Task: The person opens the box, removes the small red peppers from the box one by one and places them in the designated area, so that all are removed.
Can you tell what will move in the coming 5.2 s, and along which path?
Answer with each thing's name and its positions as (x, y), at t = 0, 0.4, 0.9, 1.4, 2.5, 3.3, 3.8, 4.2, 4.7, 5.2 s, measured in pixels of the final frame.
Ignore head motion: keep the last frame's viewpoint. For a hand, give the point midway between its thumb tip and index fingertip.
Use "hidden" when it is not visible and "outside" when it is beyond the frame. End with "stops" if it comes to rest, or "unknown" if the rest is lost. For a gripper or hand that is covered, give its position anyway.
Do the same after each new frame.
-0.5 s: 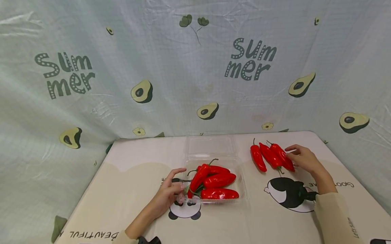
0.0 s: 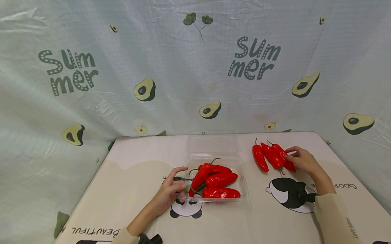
long slender red pepper: (200, 178) (200, 178) (200, 178) (200, 178) (200, 178) (197, 182) (197, 180) (200, 173) (203, 165) (209, 161)
right hand: (284, 154) (285, 154) (285, 150) (277, 141) (197, 164) (196, 177) (197, 178) (201, 173) (204, 167) (210, 165)

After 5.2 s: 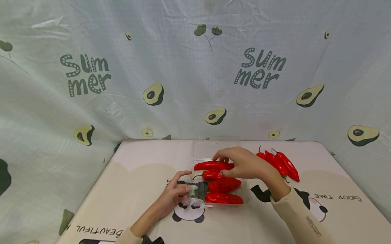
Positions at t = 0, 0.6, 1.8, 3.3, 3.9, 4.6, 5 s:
long slender red pepper: (214, 165) (226, 162) (250, 152) (253, 152) (251, 154) (247, 158) (245, 157)
right hand: (215, 168) (227, 165) (251, 156) (254, 156) (252, 157) (248, 161) (246, 160)

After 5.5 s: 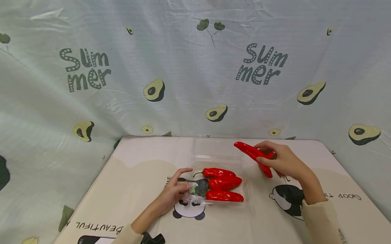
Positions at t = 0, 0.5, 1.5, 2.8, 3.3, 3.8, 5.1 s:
long slender red pepper: (251, 150) (262, 145) (297, 142) (302, 157) (299, 160) stops
right hand: (253, 154) (264, 149) (295, 143) (302, 160) (302, 159) (303, 156) (296, 152)

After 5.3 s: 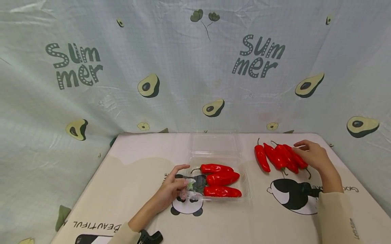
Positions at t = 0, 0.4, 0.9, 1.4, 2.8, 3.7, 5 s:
right hand: (292, 147) (286, 144) (278, 143) (271, 146) (257, 156) (255, 157) (254, 158)

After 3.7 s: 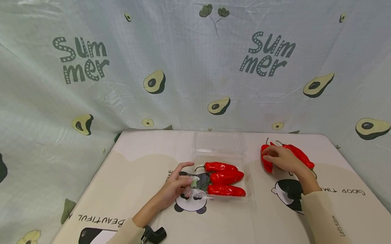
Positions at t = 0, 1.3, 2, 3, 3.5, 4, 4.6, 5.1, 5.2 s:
plump red pepper: (227, 177) (227, 177) (227, 177) (227, 177) (226, 179) (227, 179) (227, 177) (227, 167) (229, 165)
right hand: (260, 157) (260, 158) (247, 156) (223, 166) (218, 176) (219, 180) (219, 179) (220, 168) (221, 165)

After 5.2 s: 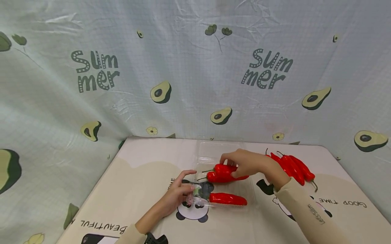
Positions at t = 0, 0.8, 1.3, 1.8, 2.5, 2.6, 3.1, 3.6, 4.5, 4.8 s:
plump red pepper: (231, 172) (250, 172) (260, 167) (266, 166) (282, 159) (283, 158) (292, 155) (292, 157) (282, 161) (281, 161)
right hand: (223, 172) (245, 171) (257, 165) (261, 163) (278, 156) (280, 155) (288, 153) (288, 154) (281, 157) (279, 158)

